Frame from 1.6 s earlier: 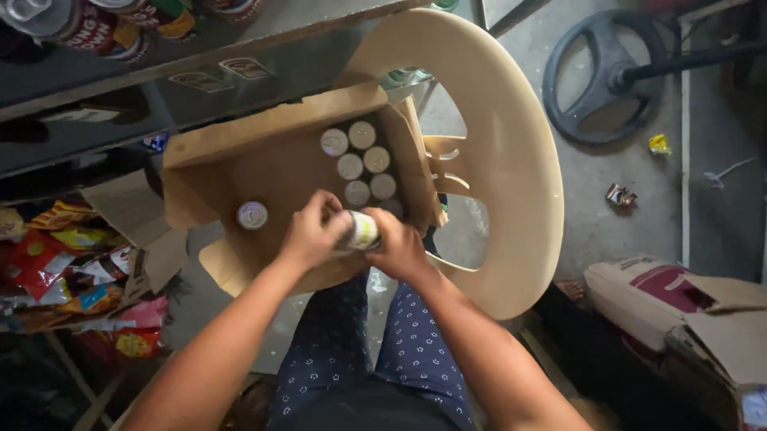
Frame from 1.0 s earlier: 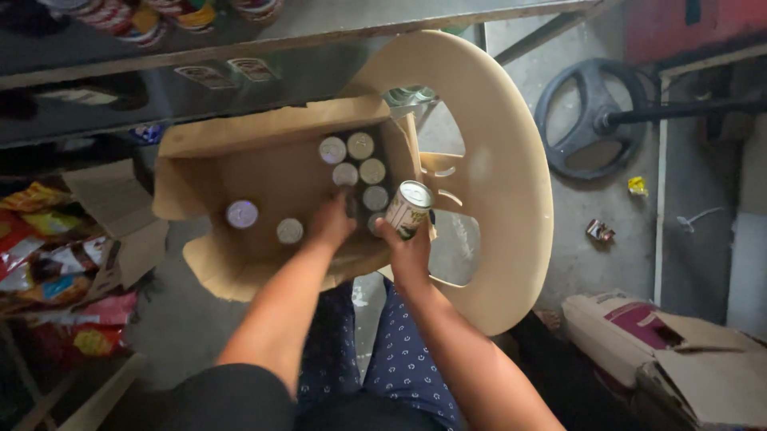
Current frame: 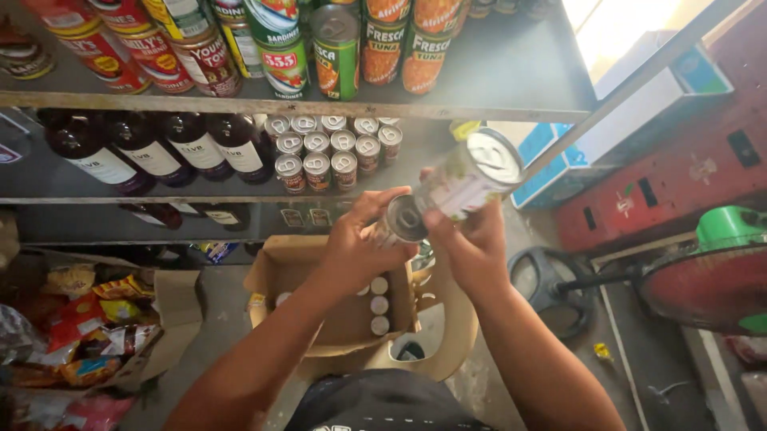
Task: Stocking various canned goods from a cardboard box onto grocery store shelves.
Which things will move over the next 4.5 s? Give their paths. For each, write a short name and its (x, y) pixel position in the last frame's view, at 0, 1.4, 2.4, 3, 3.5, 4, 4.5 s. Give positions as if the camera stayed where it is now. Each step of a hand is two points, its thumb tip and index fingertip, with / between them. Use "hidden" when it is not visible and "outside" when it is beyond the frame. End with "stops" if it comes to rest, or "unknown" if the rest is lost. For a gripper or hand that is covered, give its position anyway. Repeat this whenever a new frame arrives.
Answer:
white-green Young's Town mackerel can: (472, 176) (382, 262) (390, 281) (361, 266) (381, 247) (392, 238) (454, 175)
white-green Young's Town mackerel can: (400, 223) (363, 295) (375, 304) (362, 298) (384, 274) (392, 271) (437, 217)
white-green Young's Town mackerel can: hidden hidden (327, 303) (319, 220) (362, 201) (384, 182) (470, 102)
left hand: (414, 252)/(406, 192) (327, 299)/(321, 286) (328, 302)/(312, 292) (337, 225)/(312, 193) (402, 224)/(366, 152) (435, 211)/(388, 150) (484, 180)/(447, 100)
right hand: (433, 212)/(452, 172) (367, 295)/(371, 280) (376, 303)/(385, 286) (355, 296)/(362, 263) (373, 284)/(381, 245) (385, 277)/(389, 236) (437, 209)/(449, 170)

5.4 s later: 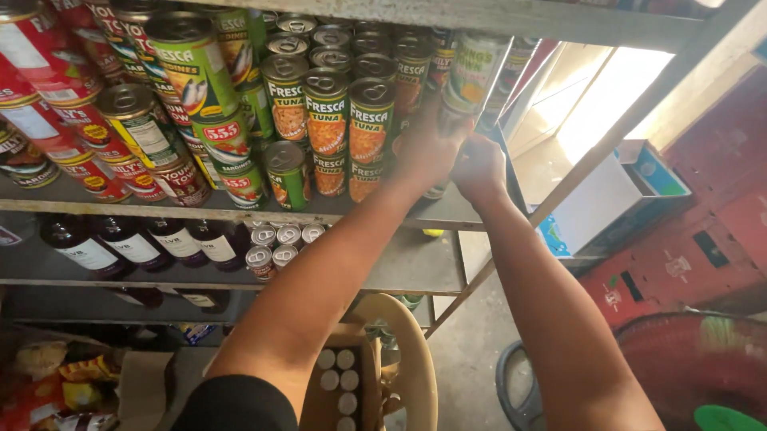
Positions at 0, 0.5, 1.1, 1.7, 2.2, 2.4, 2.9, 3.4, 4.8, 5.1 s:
white-green Young's Town mackerel can: (457, 117) (450, 114) (425, 117) hidden hidden hidden hidden hidden hidden hidden
white-green Young's Town mackerel can: (439, 180) (427, 172) (414, 162) hidden hidden hidden hidden hidden hidden hidden
white-green Young's Town mackerel can: (476, 66) (458, 68) (434, 73) hidden hidden hidden hidden hidden hidden hidden
white-green Young's Town mackerel can: (325, 359) (325, 359) (325, 359) (325, 359) (325, 359) (325, 359) (325, 359) (325, 359) (337, 428) (358, 414)
dark green and yellow can: (248, 383) (248, 383) (248, 383) (248, 383) (248, 383) (248, 383) (248, 383) (248, 383) hidden (294, 382)
left hand: (469, 124)/(446, 85) (457, 148)/(426, 89) (448, 233)/(429, 180) (256, 335)/(258, 329) (309, 401)/(314, 383) (324, 387)/(335, 375) (320, 390)/(325, 374) (330, 389)/(321, 370) (268, 389)/(265, 375) (290, 393)/(287, 366)
right hand: (458, 152)/(459, 146) (445, 142)/(442, 128) (409, 148)/(427, 133) (417, 256)/(441, 242) (352, 388)/(356, 378) (344, 403)/(348, 394) (329, 407)/(337, 390) (325, 405)/(345, 369) (321, 419)/(321, 400) (339, 409)/(334, 395)

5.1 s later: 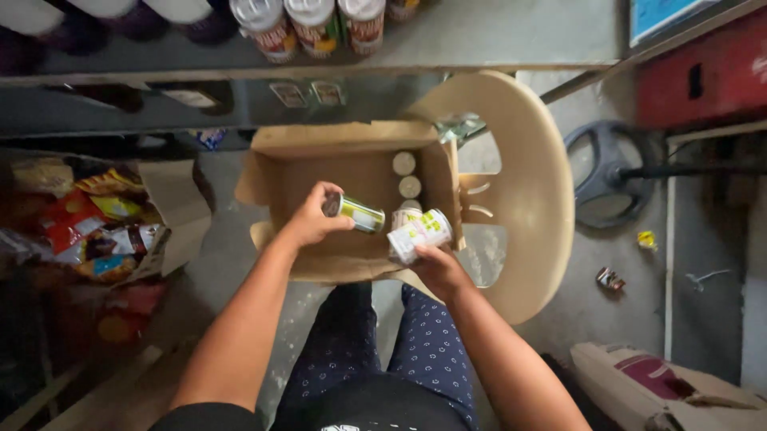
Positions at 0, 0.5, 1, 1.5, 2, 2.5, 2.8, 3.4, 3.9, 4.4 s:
white-green Young's Town mackerel can: (406, 220) (453, 228) (431, 215) (439, 205) (444, 206) (565, 180) outside hidden hidden outside
white-green Young's Town mackerel can: (421, 236) (467, 242) (425, 236) (425, 236) (426, 228) (535, 212) outside outside outside hidden
white-green Young's Town mackerel can: (404, 163) (404, 163) (404, 163) (402, 163) (369, 177) (502, 140) outside hidden hidden outside
dark green and yellow can: (354, 212) (352, 208) (334, 213) (345, 220) (365, 233) (406, 259) (406, 259) hidden hidden hidden
left hand: (350, 223)/(340, 192) (362, 225)/(351, 192) (338, 231)/(325, 204) (410, 171)/(410, 158) (365, 177)/(354, 158) (521, 171)/(519, 66) unknown
right hand: (419, 248)/(406, 228) (475, 269)/(453, 233) (425, 238)/(421, 223) (419, 241)/(421, 230) (424, 233)/(428, 216) (566, 263)/(556, 187) outside unknown

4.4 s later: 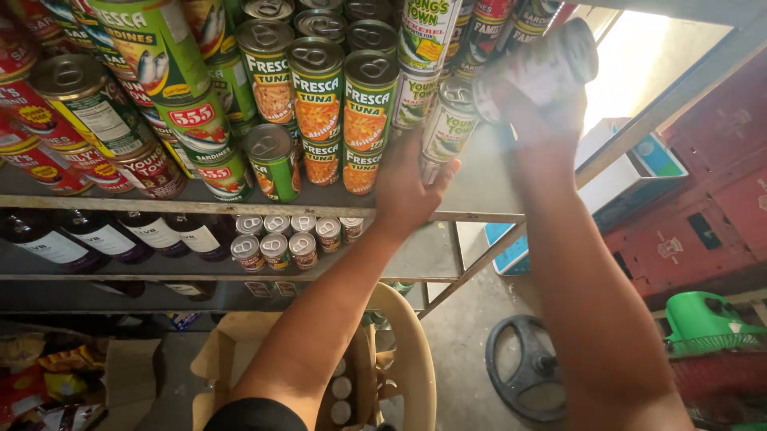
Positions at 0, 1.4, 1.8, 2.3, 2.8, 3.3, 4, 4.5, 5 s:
white-green Young's Town mackerel can: (449, 122) (459, 115) (454, 92) (451, 82) hidden hidden hidden hidden hidden
white-green Young's Town mackerel can: (539, 69) (484, 62) (472, 50) hidden hidden hidden hidden hidden hidden
white-green Young's Town mackerel can: (433, 168) (444, 163) (437, 138) hidden hidden hidden hidden hidden hidden
white-green Young's Town mackerel can: (339, 356) (339, 356) (339, 356) (339, 356) (339, 356) (339, 356) (331, 351) (308, 350) (279, 377)
white-green Young's Town mackerel can: (342, 388) (342, 388) (342, 388) (342, 388) (342, 388) (342, 388) (340, 377) (339, 370) (334, 365)
left hand: (456, 163)/(425, 123) (443, 179)/(431, 134) (440, 176)/(441, 137) (441, 170)/(444, 138) (439, 219)/(441, 207) (328, 361)/(335, 350) (320, 364)/(324, 352) (303, 358)/(301, 339) (287, 387)/(275, 364)
right hand: (501, 93)/(520, 64) (443, 153)/(456, 125) (454, 126)/(449, 105) (435, 113)/(438, 101) (439, 229)/(443, 216) (364, 381)/(364, 371) (334, 408)/(344, 372) (334, 390)/(335, 365) (326, 383)/(329, 358)

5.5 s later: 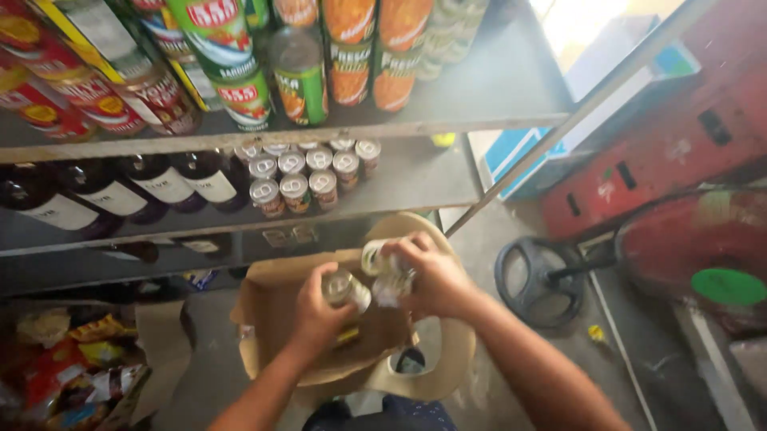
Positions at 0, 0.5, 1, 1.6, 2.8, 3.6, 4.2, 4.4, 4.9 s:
white-green Young's Town mackerel can: (344, 290) (435, 111) (448, 83) (457, 96) (457, 96) outside outside outside outside
white-green Young's Town mackerel can: (380, 256) (516, 61) (485, 56) (487, 62) (483, 76) (504, 92) (513, 87) (507, 88) (509, 50)
white-green Young's Town mackerel can: (393, 285) (551, 116) (518, 98) (552, 33) (505, 3) (530, 33) (545, 21) (548, 18) outside
left hand: (358, 302)/(335, 268) (465, 140)/(429, 63) (467, 108)/(436, 41) (469, 122)/(443, 62) (466, 123)/(445, 68) outside outside outside (503, 68)/(490, 31)
right hand: (397, 300)/(386, 254) (529, 120)/(500, 46) (509, 102)/(454, 41) (549, 28)/outside (472, 50)/(479, 27) (501, 61)/(517, 37) (503, 62)/(516, 37) (499, 65)/(516, 37) (512, 31)/(521, 6)

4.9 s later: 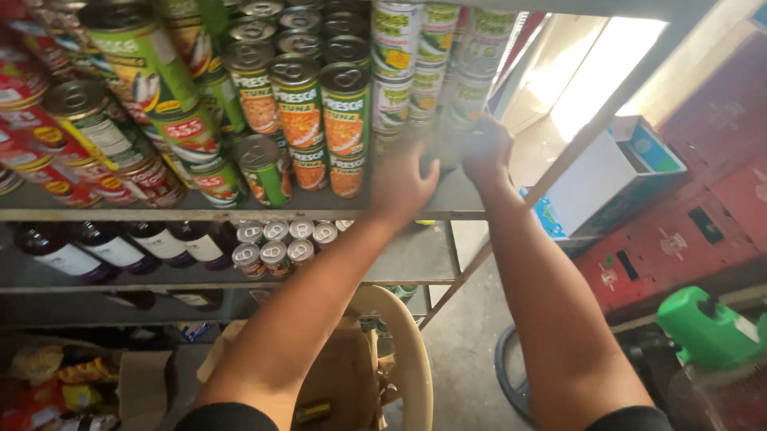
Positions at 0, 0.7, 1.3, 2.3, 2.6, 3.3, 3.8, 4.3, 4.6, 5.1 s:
white-green Young's Town mackerel can: (484, 42) (469, 36) hidden hidden hidden hidden hidden hidden hidden hidden
white-green Young's Town mackerel can: (451, 146) (441, 129) (435, 126) hidden hidden hidden hidden hidden hidden hidden
white-green Young's Town mackerel can: (466, 101) (456, 81) (449, 80) hidden hidden hidden hidden hidden hidden hidden
red Young's Town sardines can: (248, 260) (248, 260) (248, 260) (244, 254) (239, 257) (120, 242) outside outside outside outside
left hand: (436, 162)/(425, 133) (422, 185)/(417, 181) (416, 179)/(413, 172) (252, 268)/(239, 247) (251, 267)/(235, 259) (101, 260)/(63, 221) outside outside outside outside
right hand: (455, 129)/(463, 110) (439, 113)/(448, 92) (441, 126)/(447, 109) (292, 329)/(291, 316) (286, 331)/(288, 317) (129, 284)/(148, 235) outside outside/(19, 17) (1, 84)/(22, 25) outside/(13, 11)

